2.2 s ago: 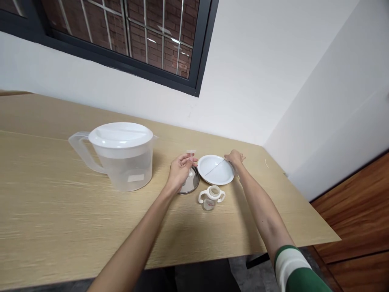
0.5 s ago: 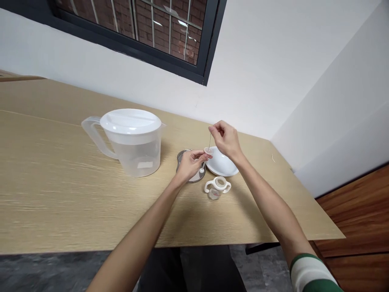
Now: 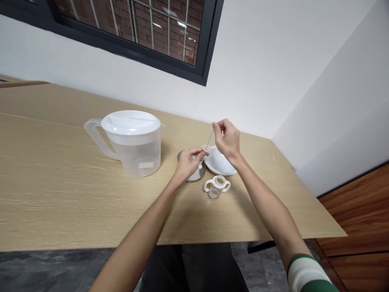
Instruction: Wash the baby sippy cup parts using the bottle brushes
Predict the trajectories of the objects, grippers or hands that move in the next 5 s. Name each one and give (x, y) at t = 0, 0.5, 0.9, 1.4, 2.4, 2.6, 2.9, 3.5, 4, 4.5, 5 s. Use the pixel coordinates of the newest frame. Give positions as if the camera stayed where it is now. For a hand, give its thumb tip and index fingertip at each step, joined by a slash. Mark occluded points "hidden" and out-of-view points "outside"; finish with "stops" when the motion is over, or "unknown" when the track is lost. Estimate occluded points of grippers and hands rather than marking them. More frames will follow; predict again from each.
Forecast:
thin wire straw brush: (208, 142) (230, 129) (221, 137) (223, 137) (227, 135) (220, 139) (221, 139) (224, 139) (220, 140) (204, 149) (212, 140)
right hand: (213, 124)/(216, 132) (252, 103)/(247, 114) (236, 115)/(235, 124) (205, 141)/(206, 147) (247, 116)/(245, 127) (237, 121)/(236, 130) (208, 139)/(209, 145) (242, 120)/(241, 130) (249, 118)/(246, 129) (209, 138)/(210, 145) (225, 120)/(226, 130)

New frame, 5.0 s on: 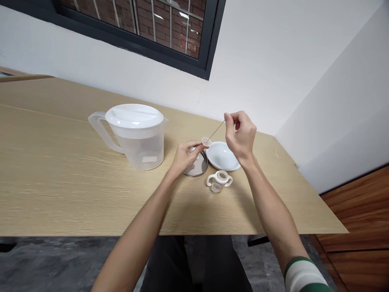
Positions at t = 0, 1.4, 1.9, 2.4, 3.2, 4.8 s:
thin wire straw brush: (215, 131) (258, 148) (242, 156) (231, 158) stops
clear silicone nipple: (206, 142) hidden (195, 154) (197, 155) (192, 165) (192, 165)
blue-handled bottle brush: (248, 163) (248, 163) (248, 163) (248, 163) (251, 160) (282, 203)
clear sippy cup with white handles: (219, 181) (219, 181) (219, 181) (219, 181) (219, 180) (228, 188)
left hand: (207, 145)/(208, 147) (202, 154)/(201, 156) (195, 145)/(191, 156) (197, 146)/(192, 156) (222, 188)/(220, 173) (236, 200)/(238, 184)
right hand: (228, 114)/(229, 124) (278, 139)/(272, 146) (257, 147)/(254, 151) (251, 153)/(249, 156) (251, 165)/(252, 167) (295, 210)/(285, 207)

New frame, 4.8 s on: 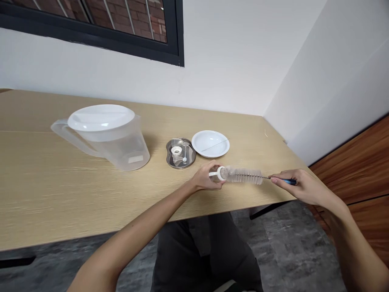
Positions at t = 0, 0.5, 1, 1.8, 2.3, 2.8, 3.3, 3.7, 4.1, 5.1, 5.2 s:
blue-handled bottle brush: (263, 178) (263, 179) (257, 178) (254, 175) (255, 177) stops
clear sippy cup with white handles: (216, 174) (219, 178) stops
left hand: (223, 183)/(224, 168) (224, 185)/(227, 172) (226, 185)/(228, 175) (225, 183)/(227, 172) (227, 185)/(228, 174) (226, 185)/(228, 174) (227, 185)/(229, 176) (227, 185)/(228, 174) stops
right hand: (273, 182)/(267, 181) (272, 181)/(289, 189) (266, 180)/(268, 185) (270, 182)/(264, 178) (264, 177)/(270, 188) (272, 183)/(268, 181) (265, 179)/(274, 192) (273, 186)/(273, 184) (269, 184)/(275, 188) (287, 190)/(284, 173) (294, 190)/(288, 180)

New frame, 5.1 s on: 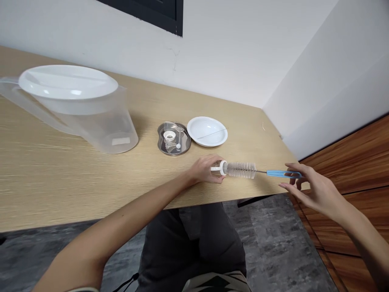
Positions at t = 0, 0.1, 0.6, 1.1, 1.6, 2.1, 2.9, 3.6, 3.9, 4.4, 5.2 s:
blue-handled bottle brush: (257, 170) (258, 172) (259, 173) (259, 171) (267, 172) (266, 172) (264, 169) (257, 170) (253, 172) (255, 173) (259, 174)
right hand: (285, 185)/(284, 168) (292, 185)/(288, 175) (293, 184)/(291, 172) (293, 178)/(290, 171) (299, 167)/(307, 189) (302, 173)/(298, 176) (300, 178)/(291, 173) (293, 179)/(284, 168) (287, 179)/(279, 175) (292, 184)/(281, 174) (306, 195)/(296, 180)

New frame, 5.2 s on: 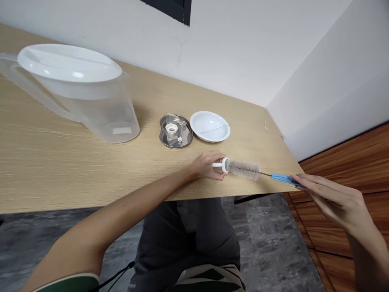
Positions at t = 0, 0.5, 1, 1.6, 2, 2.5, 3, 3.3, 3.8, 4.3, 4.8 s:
right hand: (307, 195)/(298, 180) (303, 191)/(295, 176) (290, 184)/(289, 172) (294, 179)/(298, 190) (300, 189)/(289, 176) (270, 174)/(276, 191) (284, 180)/(275, 183) (265, 177)/(272, 188) (279, 183)/(269, 181) (269, 179)/(281, 186) (273, 176)/(273, 175)

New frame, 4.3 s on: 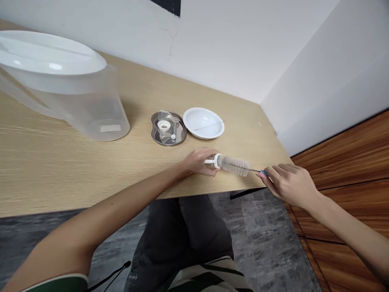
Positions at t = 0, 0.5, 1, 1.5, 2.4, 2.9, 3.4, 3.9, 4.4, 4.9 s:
right hand: (261, 174)/(273, 180) (265, 171)/(265, 170) (267, 179)/(274, 183) (271, 175)/(264, 171) (265, 172)/(262, 167) (260, 176)/(263, 175) (257, 167)/(262, 181) (262, 173)/(265, 176) (264, 171)/(266, 180) (259, 181)/(273, 195)

